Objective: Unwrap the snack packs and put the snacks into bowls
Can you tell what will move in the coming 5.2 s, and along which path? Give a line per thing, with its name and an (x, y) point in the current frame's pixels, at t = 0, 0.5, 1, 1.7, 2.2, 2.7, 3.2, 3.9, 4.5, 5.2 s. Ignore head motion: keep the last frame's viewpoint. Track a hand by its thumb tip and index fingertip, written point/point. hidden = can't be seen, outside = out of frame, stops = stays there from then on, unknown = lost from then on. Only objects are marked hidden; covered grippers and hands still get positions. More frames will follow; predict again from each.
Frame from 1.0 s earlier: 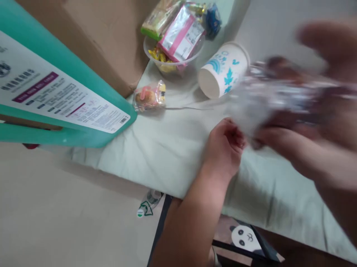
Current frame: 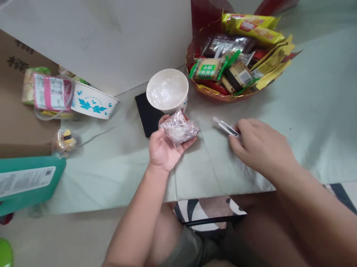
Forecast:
clear plastic wrap: (180, 130) (186, 132) (159, 130) (193, 139) (201, 145) (199, 147) (200, 149) (198, 146) (198, 148) (204, 158)
white utility knife: (230, 130) (203, 141) (215, 139) (223, 124) stops
red-brown snack packet: (180, 125) (184, 127) (159, 128) (192, 138) (196, 137) (198, 145) (200, 147) (199, 145) (201, 149) (205, 158)
left hand: (168, 127)/(170, 117) (183, 137)/(177, 124) (139, 132)/(146, 125) (189, 151)/(187, 140) (192, 155)/(185, 151) (198, 155)/(193, 153) (191, 149)/(178, 160) (201, 149)/(183, 162) (203, 150)/(190, 150) (200, 157)/(198, 150)
right hand: (231, 136)/(236, 138) (201, 148)/(205, 157) (209, 146)/(213, 148) (206, 142)/(204, 146) (220, 150)/(217, 159) (206, 153)/(203, 157) (209, 152)/(204, 154) (207, 151)/(197, 150) (201, 153)/(196, 143) (213, 161)/(209, 154)

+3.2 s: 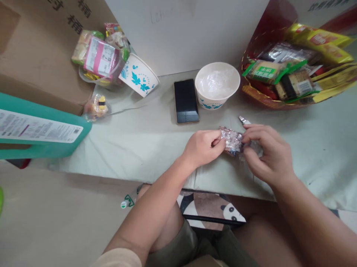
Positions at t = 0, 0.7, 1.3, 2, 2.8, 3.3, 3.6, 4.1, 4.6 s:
clear plastic wrap: (233, 142) (229, 140) (227, 142) (234, 154) (238, 148) (230, 153) (227, 165) (226, 188) (212, 165)
red-brown snack packet: (233, 141) (230, 140) (229, 143) (235, 154) (245, 149) (244, 154) (242, 166) (230, 163) (233, 160)
left hand: (224, 140)/(210, 147) (234, 142)/(213, 150) (237, 143)/(222, 141) (233, 149)/(232, 143) (219, 140)/(217, 140) (210, 151)/(203, 156) (206, 171)/(193, 178) (211, 174)/(213, 160) (216, 136)/(211, 142)
right hand: (244, 146)/(241, 146) (239, 146)/(229, 143) (232, 147)/(233, 135) (244, 156)/(241, 149) (272, 146)/(264, 141) (263, 162)/(260, 164) (264, 186)/(257, 183) (251, 175)/(248, 164) (231, 169)/(225, 143)

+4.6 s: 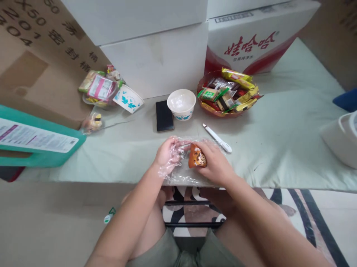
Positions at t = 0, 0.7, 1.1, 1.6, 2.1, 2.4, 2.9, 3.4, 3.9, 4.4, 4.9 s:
clear plastic wrap: (180, 161) (193, 158) (187, 143) (179, 145) (173, 138) (172, 139) (170, 139) (172, 138) (174, 139) (170, 141) (171, 144)
red-brown snack packet: (197, 156) (216, 137) (216, 136) (230, 100) (213, 66) (207, 71) (210, 76) stops
dark brown snack packet: hidden (219, 144) (217, 142) (235, 105) hidden hidden hidden (247, 71) (250, 76) (246, 81) (243, 86)
left hand: (180, 138)/(177, 143) (191, 130)/(189, 136) (168, 117)/(166, 125) (161, 117)/(158, 124) (155, 116)/(152, 121) (154, 115)/(152, 121) (154, 114)/(152, 121) (157, 115)/(155, 121) (160, 115)/(158, 121) (156, 115)/(154, 121) (165, 115)/(163, 122)
right hand: (196, 165)/(190, 144) (209, 146)/(206, 143) (204, 143)/(210, 132) (206, 105)/(224, 88) (202, 79)/(211, 67) (201, 81)/(199, 64) (204, 84)/(207, 73) (232, 81)/(234, 64) (240, 81)/(250, 64) (233, 91)/(238, 85) (205, 140)/(210, 122)

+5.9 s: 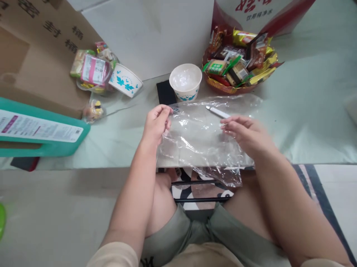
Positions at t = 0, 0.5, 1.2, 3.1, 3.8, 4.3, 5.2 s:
clear plastic wrap: (206, 137) (214, 136) (204, 130) (201, 124) (188, 123) (184, 128) (208, 113)
left hand: (171, 107)/(172, 113) (180, 109)/(176, 109) (164, 106)/(168, 119) (158, 99)/(166, 117) (160, 115)/(163, 114) (159, 120)/(161, 109) (204, 124)/(210, 118)
right hand: (228, 119)/(230, 119) (247, 108)/(247, 113) (243, 109)/(245, 112) (238, 110)/(237, 118) (217, 127)/(212, 127) (227, 121)/(223, 119) (217, 114)/(220, 117)

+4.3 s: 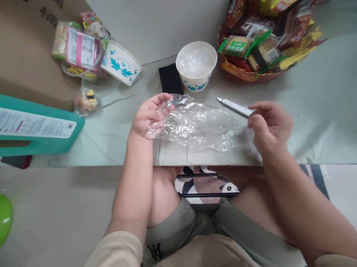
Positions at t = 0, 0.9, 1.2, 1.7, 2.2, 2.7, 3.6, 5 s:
clear plastic wrap: (194, 123) (221, 107) (220, 113) (212, 128) (209, 122) (214, 123) (223, 124) hidden
left hand: (165, 114)/(168, 100) (222, 120)/(226, 111) (211, 112)/(215, 108) (202, 98)/(202, 117) (201, 111)/(195, 90) (204, 117)/(206, 113) (224, 125)/(223, 115) (119, 105)/(117, 109)
right hand: (249, 116)/(242, 113) (234, 107)/(238, 110) (236, 105)/(232, 101) (238, 116)/(233, 119) (226, 118)/(236, 98) (224, 117)/(223, 115) (223, 124)/(226, 127) (106, 60)/(111, 57)

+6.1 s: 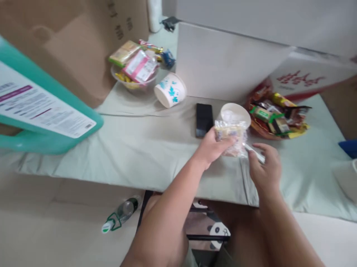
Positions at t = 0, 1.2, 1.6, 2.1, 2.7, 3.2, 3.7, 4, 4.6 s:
white utility knife: (255, 154) (271, 157) (291, 162) stops
yellow snack pack in clear wrap: (230, 137) (227, 168) (230, 168) (226, 162) (229, 162) (222, 159) (222, 157) (226, 156) (226, 160)
left hand: (246, 138)/(233, 131) (240, 155)/(234, 138) (238, 159)/(236, 160) (206, 134)/(207, 135) (217, 151)/(216, 146) (199, 142)/(202, 141) (202, 156)/(203, 153) (203, 150)/(202, 151) (213, 160)/(214, 160)
right hand: (247, 151)/(247, 146) (272, 159)/(269, 153) (251, 172)/(250, 161) (250, 171)/(247, 154) (258, 169)/(257, 159) (260, 167)/(254, 166) (265, 165)/(261, 165) (273, 160)/(267, 161) (257, 168)/(251, 165)

